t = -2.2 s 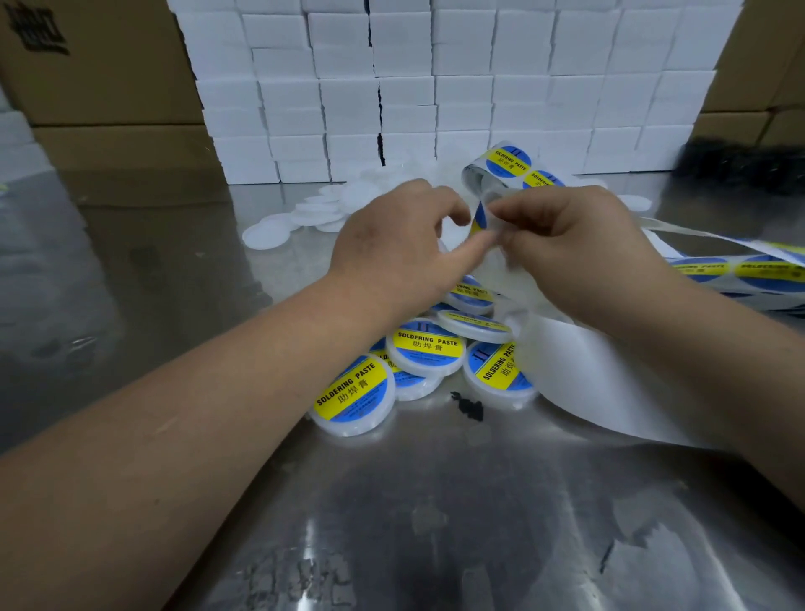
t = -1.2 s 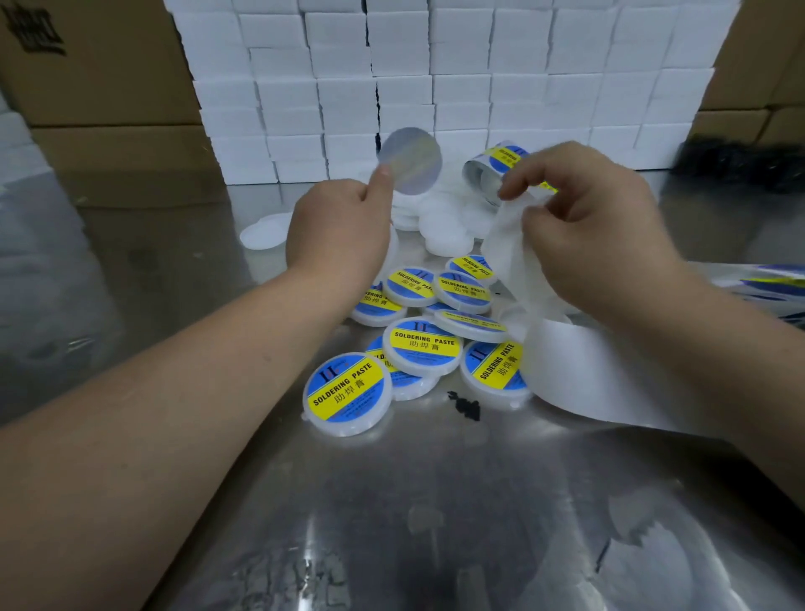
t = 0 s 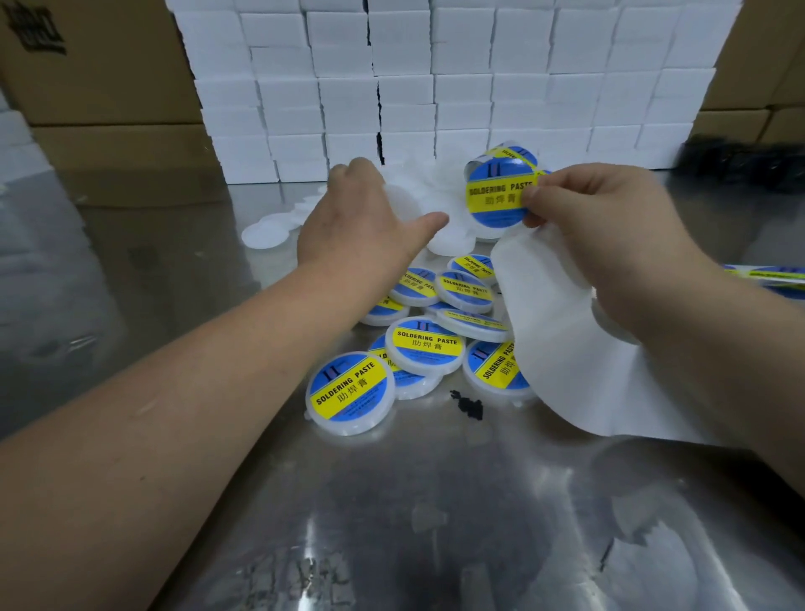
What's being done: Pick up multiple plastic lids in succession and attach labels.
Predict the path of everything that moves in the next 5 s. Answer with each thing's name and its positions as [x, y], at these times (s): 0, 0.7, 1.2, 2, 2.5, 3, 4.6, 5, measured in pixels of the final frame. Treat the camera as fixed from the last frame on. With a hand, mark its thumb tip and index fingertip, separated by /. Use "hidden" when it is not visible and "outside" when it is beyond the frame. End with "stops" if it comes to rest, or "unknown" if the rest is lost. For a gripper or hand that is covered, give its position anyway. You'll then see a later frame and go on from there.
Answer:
long backing strip of round labels: [535, 277] [518, 298] [520, 299] [518, 302] [513, 304] [515, 300] [516, 287] [514, 287]
round white plastic lid: [398, 208] [431, 204] [453, 217] [452, 220] [449, 221] [475, 207] [343, 297] [343, 297]
round blue and yellow label: [501, 193] [454, 219] [455, 215] [454, 220] [449, 221] [476, 208] [343, 293] [343, 293]
left hand: [445, 205]/[381, 185] [411, 182]/[442, 168] [452, 193]/[470, 180] [457, 203]/[473, 181] [452, 198]/[470, 173] [466, 174]/[478, 170] unknown
right hand: [519, 188]/[518, 213] [475, 228]/[460, 224] [477, 226]/[457, 219] [477, 231]/[457, 225] [475, 234]/[466, 242] [473, 214]/[503, 245] [495, 208]/[498, 240] [501, 229]/[486, 223]

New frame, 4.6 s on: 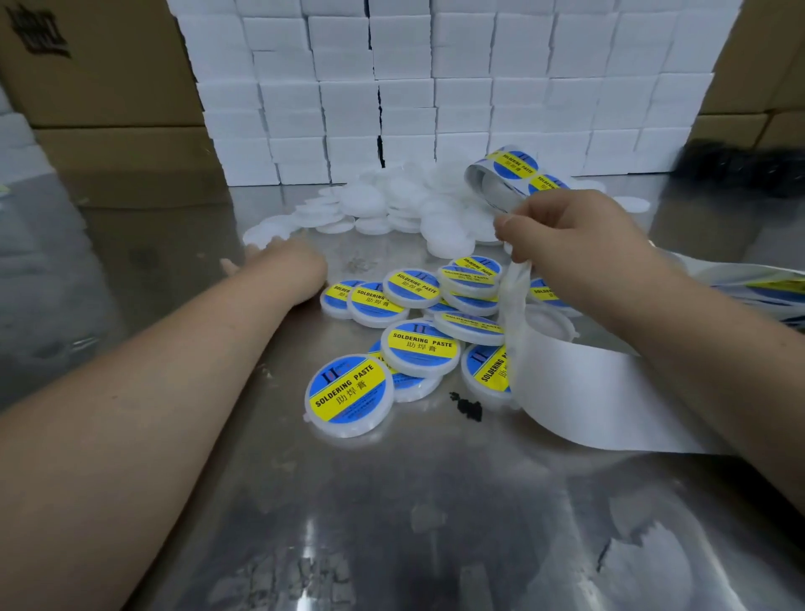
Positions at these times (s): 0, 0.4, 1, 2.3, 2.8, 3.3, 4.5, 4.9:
long backing strip of round labels: [516, 290] [514, 289] [525, 272] [523, 272] [529, 289] [512, 269] [492, 272] [487, 264]
round white plastic lid: [448, 239] [448, 239] [455, 240] [427, 220] [443, 221] [438, 221] [397, 223] [386, 212]
round blue and yellow label: hidden hidden hidden hidden hidden hidden [436, 213] [382, 187]
right hand: [495, 212]/[497, 243] [501, 233]/[485, 226] [515, 223]/[534, 163] [522, 236]/[478, 185] [510, 239]/[525, 219] [510, 234]/[499, 148] [483, 263]/[468, 154] [493, 251]/[467, 138]

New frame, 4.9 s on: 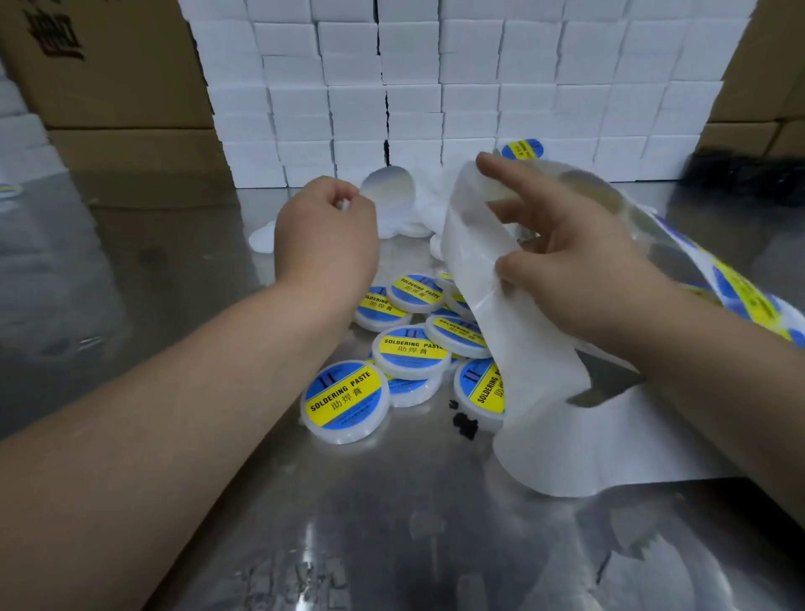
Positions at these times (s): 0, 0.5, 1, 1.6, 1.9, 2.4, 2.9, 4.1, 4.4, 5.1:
long backing strip of round labels: [491, 271] [513, 279] [539, 298] [536, 304] [529, 311] [525, 323] [528, 323] stops
round white plastic lid: [389, 219] [372, 204] [407, 218] [412, 221] [414, 222] [432, 233] [438, 234] [437, 237] [436, 238] [420, 222]
round blue and yellow label: [387, 193] [425, 191] [484, 210] [478, 208] [453, 223] [437, 232] [441, 234] [441, 237] [439, 239] [422, 224]
left hand: [354, 196]/[372, 200] [393, 185]/[407, 193] [437, 194]/[428, 194] [383, 193]/[414, 182] [406, 179]/[434, 163] [438, 182]/[465, 180] [456, 210]/[466, 178] [463, 220]/[471, 179] [461, 222]/[472, 183] [441, 240]/[445, 171]
right hand: [496, 258]/[472, 146] [521, 231]/[460, 201] [512, 181]/[492, 242] [496, 201]/[504, 229] [470, 226]/[470, 242] [457, 245]/[445, 245] [458, 242]/[449, 253] [461, 240]/[456, 260] [460, 243]/[456, 262] [469, 237]/[496, 281]

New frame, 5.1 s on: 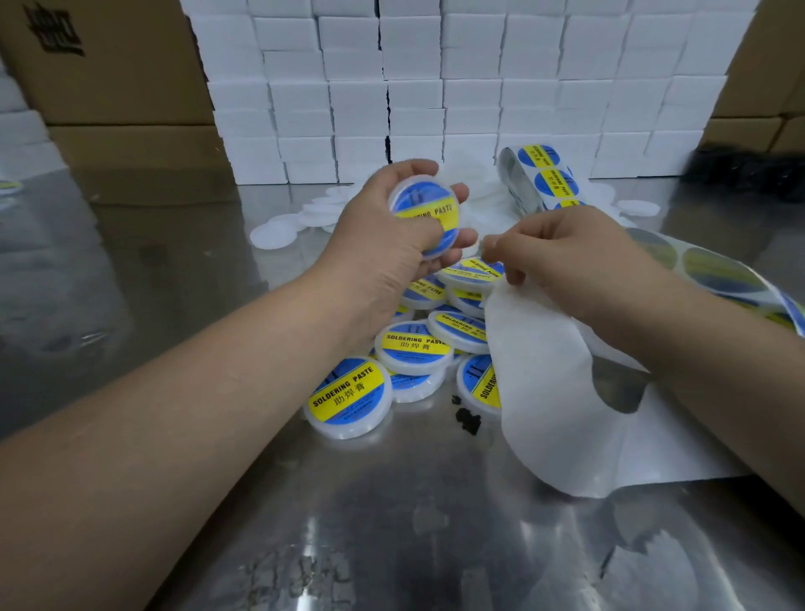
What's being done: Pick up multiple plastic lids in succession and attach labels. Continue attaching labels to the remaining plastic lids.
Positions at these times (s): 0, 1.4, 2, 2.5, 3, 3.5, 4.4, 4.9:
long backing strip of round labels: [535, 321] [520, 314] [502, 247] [505, 161] [535, 226] [512, 217] hidden hidden
round white plastic lid: [423, 217] [425, 281] [422, 292] stops
round blue and yellow label: [425, 218] [428, 277] [422, 289] stops
left hand: [444, 235]/[448, 166] [419, 215]/[418, 262] [465, 196]/[479, 192] [405, 195]/[422, 175] [489, 261]/[511, 191] [470, 213]/[467, 220] unknown
right hand: [472, 232]/[499, 277] [479, 233]/[496, 264] [488, 240]/[469, 140] [553, 169]/[525, 216] [576, 102]/[533, 155] [550, 176]/[543, 172] unknown

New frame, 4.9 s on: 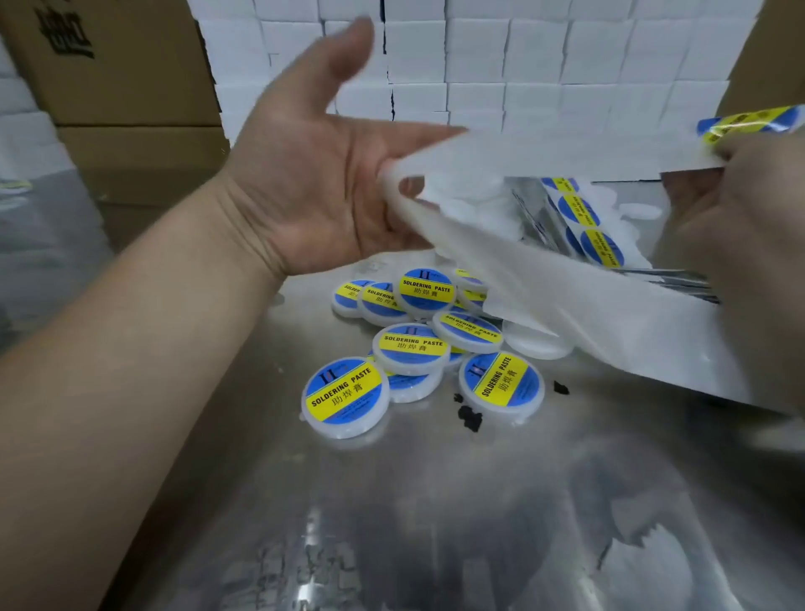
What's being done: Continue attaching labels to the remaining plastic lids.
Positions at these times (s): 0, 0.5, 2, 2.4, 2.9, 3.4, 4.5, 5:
long backing strip of round labels: hidden hidden [548, 260] [533, 258] [526, 259] [515, 274] [498, 261] [489, 257]
round white plastic lid: hidden hidden hidden [463, 245] [448, 216] [438, 218] [390, 222] [387, 224]
round blue and yellow label: hidden hidden [561, 193] [535, 199] [531, 200] [498, 214] [479, 229] [443, 217]

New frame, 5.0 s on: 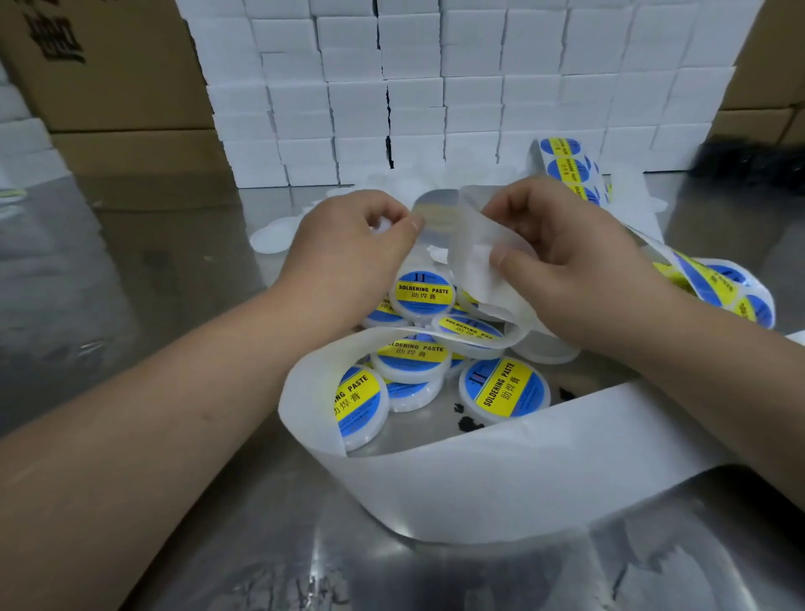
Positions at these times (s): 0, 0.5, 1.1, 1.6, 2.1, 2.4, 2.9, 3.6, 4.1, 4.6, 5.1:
long backing strip of round labels: [488, 258] [529, 245] [528, 284] [543, 310] [551, 311] [552, 312] [546, 314] [543, 335] stops
round white plastic lid: [381, 226] [345, 212] [370, 219] [375, 220] [376, 218] [379, 220] [386, 221] [412, 236] [424, 244] [429, 246] [430, 247]
round blue and yellow label: [439, 217] [408, 182] [446, 205] [453, 209] [469, 220] [476, 225] [467, 221] [437, 240] [431, 243] stops
left hand: [420, 208]/[418, 231] [375, 179]/[371, 214] [412, 188]/[393, 211] [416, 193]/[400, 205] [426, 214]/[391, 198] [428, 229]/[391, 207] [416, 230]/[389, 199] [413, 184]/[444, 180] [429, 202]/[452, 185] [444, 236]/[460, 188] [444, 240]/[463, 191]
right hand: [485, 246]/[475, 225] [546, 218]/[505, 160] [535, 233]/[480, 234] [529, 240]/[486, 254] [506, 181]/[491, 237] [497, 194]/[491, 237] [489, 220]/[495, 240] [456, 244]/[460, 265] [458, 254]/[455, 264] [460, 251]/[453, 273] [460, 243]/[463, 274]

